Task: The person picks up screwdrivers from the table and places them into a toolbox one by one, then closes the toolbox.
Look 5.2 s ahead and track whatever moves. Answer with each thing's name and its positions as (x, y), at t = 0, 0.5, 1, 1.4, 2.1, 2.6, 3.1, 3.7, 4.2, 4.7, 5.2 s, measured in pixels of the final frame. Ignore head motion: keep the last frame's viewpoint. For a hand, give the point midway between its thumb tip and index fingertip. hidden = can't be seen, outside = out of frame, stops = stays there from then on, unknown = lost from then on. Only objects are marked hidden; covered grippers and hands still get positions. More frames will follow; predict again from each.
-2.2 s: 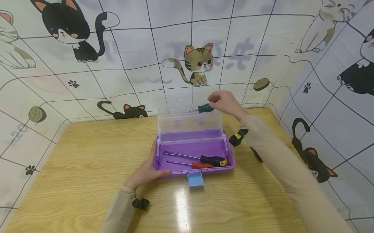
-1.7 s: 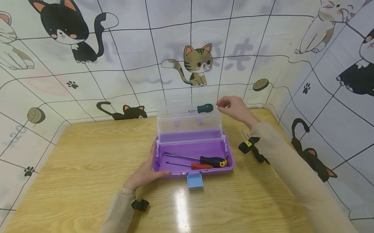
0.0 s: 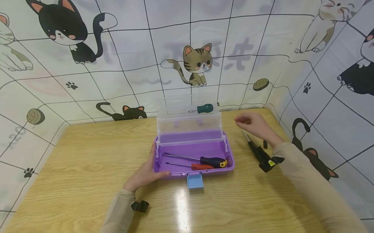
right hand: (238, 122) (240, 126) (244, 130) (246, 133) (249, 137) (251, 140) (255, 143) (261, 148) (264, 151) stops

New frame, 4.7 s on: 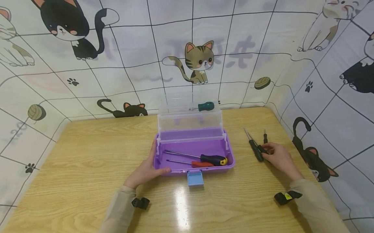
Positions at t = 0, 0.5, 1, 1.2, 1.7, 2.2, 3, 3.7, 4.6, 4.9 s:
black-handled screwdriver: (260, 146) (259, 146) (260, 143) (260, 143) (258, 139) (255, 136) (249, 133) (241, 128) (231, 126) (227, 126)
right hand: (265, 151) (265, 149) (265, 146) (265, 145) (263, 142) (259, 139) (254, 135) (246, 131) (236, 128) (232, 128)

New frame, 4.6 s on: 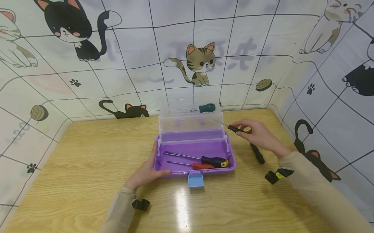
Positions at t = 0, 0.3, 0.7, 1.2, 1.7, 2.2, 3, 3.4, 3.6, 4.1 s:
black-handled screwdriver: (232, 128) (228, 128) (222, 129) (215, 130) (210, 130) (203, 131) (196, 132) (195, 134) (193, 135) (192, 137)
right hand: (237, 130) (233, 129) (227, 131) (221, 132) (215, 132) (208, 133) (201, 133) (200, 135) (199, 132) (210, 130)

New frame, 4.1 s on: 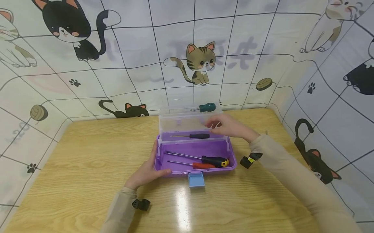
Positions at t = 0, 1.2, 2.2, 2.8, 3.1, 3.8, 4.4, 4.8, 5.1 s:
right hand: (210, 129) (231, 133) (248, 144) (255, 147) stops

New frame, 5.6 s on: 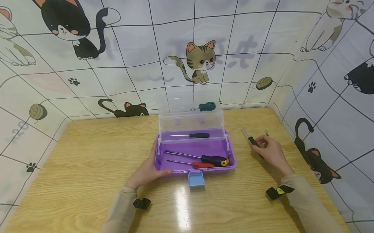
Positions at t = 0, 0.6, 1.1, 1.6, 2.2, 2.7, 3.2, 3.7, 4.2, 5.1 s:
black-handled screwdriver: (252, 140) (249, 136) (245, 134) (241, 132) (233, 131) (226, 130) (221, 128) (214, 127) (209, 128) (200, 128)
right hand: (257, 144) (255, 141) (250, 138) (246, 136) (239, 135) (232, 134) (227, 132) (221, 130) (215, 130) (208, 128)

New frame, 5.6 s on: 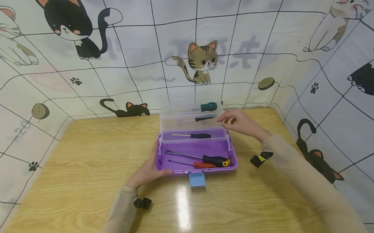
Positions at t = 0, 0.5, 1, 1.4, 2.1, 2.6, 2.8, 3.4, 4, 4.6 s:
right hand: (222, 124) (233, 129) (240, 132) (244, 131) (255, 133) (262, 134) (265, 134) (274, 137) (274, 139) (272, 139)

